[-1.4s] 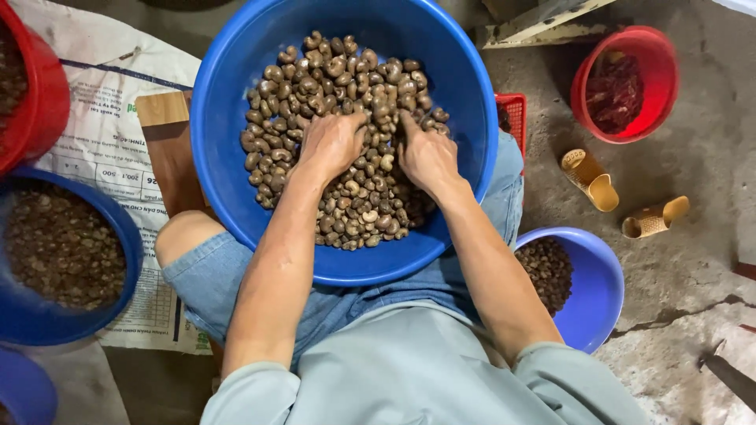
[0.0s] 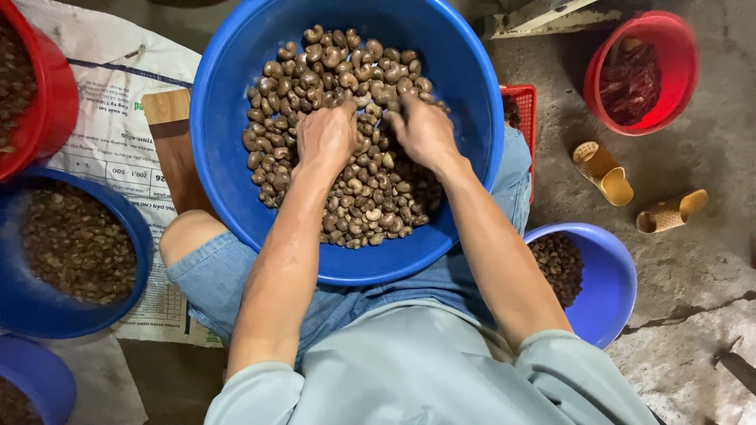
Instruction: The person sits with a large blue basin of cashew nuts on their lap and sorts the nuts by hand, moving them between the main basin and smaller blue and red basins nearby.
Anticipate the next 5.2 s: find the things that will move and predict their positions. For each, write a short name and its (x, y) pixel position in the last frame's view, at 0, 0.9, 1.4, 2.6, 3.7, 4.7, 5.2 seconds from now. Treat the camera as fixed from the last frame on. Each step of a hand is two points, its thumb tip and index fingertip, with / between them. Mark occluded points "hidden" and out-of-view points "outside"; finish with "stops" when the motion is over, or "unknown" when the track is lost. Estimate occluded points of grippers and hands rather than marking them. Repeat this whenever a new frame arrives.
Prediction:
large blue basin of cashews: (346, 132) (346, 132) (360, 130) (398, 136) (343, 151) stops
handful of cashew nuts: hidden (522, 143) (513, 146) (511, 145) hidden (554, 217) hidden
left hand: (352, 120)/(358, 119) (390, 124)/(390, 128) (400, 104)/(391, 89) (389, 141)/(390, 127) (345, 134)/(345, 137) (350, 156)/(351, 150) (369, 184)/(375, 171)
right hand: (390, 118)/(397, 111) (557, 108)/(518, 118) (526, 114)/(512, 131) (519, 108)/(506, 126) (375, 127)/(373, 123) (574, 188)/(549, 191) (557, 272)/(549, 275)

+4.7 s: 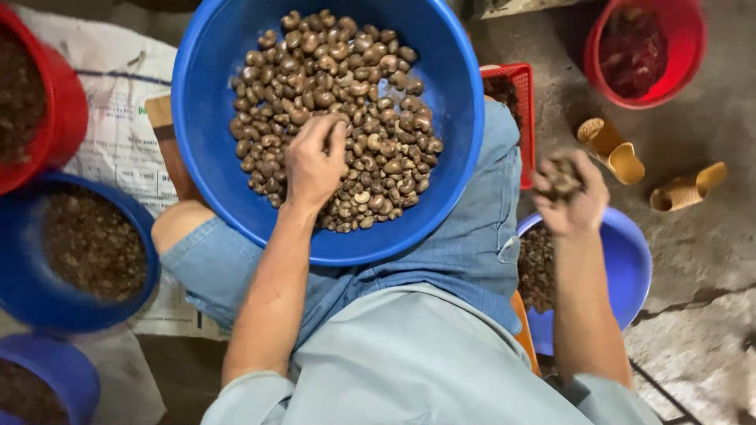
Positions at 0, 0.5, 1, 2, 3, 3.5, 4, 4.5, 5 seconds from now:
large blue basin of cashews: (327, 112) (327, 112) (327, 112) (341, 102) (345, 85) (330, 108) (340, 105) (348, 101) (348, 101)
left hand: (342, 125)/(343, 120) (367, 156)/(373, 144) (342, 145)/(373, 121) (220, 77)/(179, 39) (226, 148)/(187, 93) (235, 200)/(217, 144) (364, 217)/(362, 194) (303, 210)/(325, 165) (296, 167)/(308, 149)
right hand: (580, 147)/(554, 154) (583, 251)/(575, 255) (548, 161)/(553, 145) (473, 121)/(495, 71) (452, 19)/(462, 2) (457, 82)/(473, 44) unknown

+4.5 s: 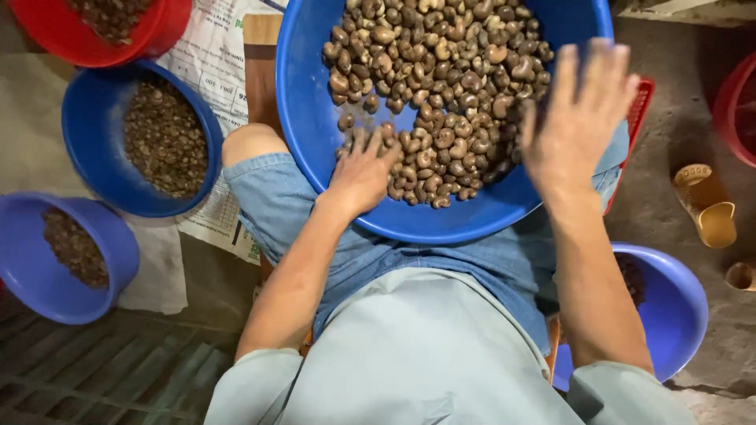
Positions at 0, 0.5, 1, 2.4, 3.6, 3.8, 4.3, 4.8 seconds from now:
left hand: (364, 178)/(398, 138) (368, 132)/(386, 116) (360, 110)/(371, 110) (384, 100)/(401, 82) (343, 122)/(368, 81) (354, 117)/(372, 84) (368, 121)/(381, 109) (327, 69)/(341, 49)
right hand: (529, 100)/(560, 48) (438, 188)/(420, 150) (451, 164)/(455, 118) (438, 100)/(435, 78) (432, 74)/(428, 56) (436, 59)/(435, 69) (398, 94)/(390, 72) (418, 126)/(407, 109)

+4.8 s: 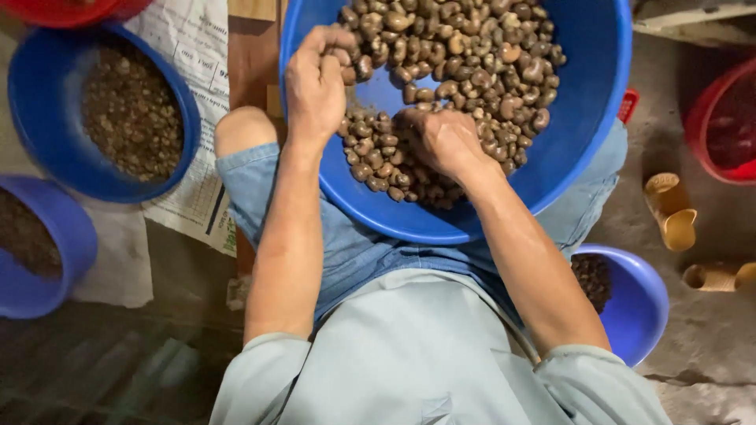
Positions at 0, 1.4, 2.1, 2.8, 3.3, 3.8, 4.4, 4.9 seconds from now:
left hand: (335, 60)/(353, 41) (343, 62)/(350, 42) (379, 81)/(373, 69) (356, 38)/(361, 43) (364, 78)/(360, 66) (371, 87)/(368, 63) (372, 67)/(370, 86) (362, 110)/(341, 76)
right hand: (420, 127)/(409, 109) (438, 98)/(414, 73) (427, 104)/(420, 75) (411, 99)/(422, 98) (435, 75)/(432, 97) (421, 99)/(424, 74) (410, 115)/(429, 100) (418, 121)/(421, 110)

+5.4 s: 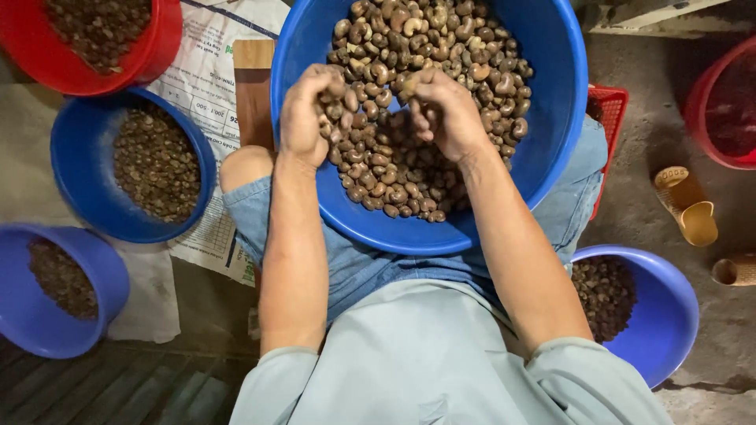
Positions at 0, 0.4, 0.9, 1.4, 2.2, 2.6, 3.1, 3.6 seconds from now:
handful of cashew nuts: (332, 109) (336, 109) (342, 110) (347, 110) (296, 97) (342, 99) (337, 94) (359, 98)
left hand: (333, 81)/(344, 80) (358, 93)/(354, 88) (364, 114)/(348, 99) (353, 79)/(359, 77) (269, 62)/(297, 78) (341, 73)/(350, 69) (365, 91)/(361, 78) (384, 101)/(387, 89)
right hand: (415, 88)/(407, 86) (430, 65)/(426, 86) (408, 100)/(408, 97) (401, 110)/(401, 89) (388, 130)/(368, 109) (434, 135)/(410, 106) (449, 139)/(430, 116) (471, 140)/(456, 98)

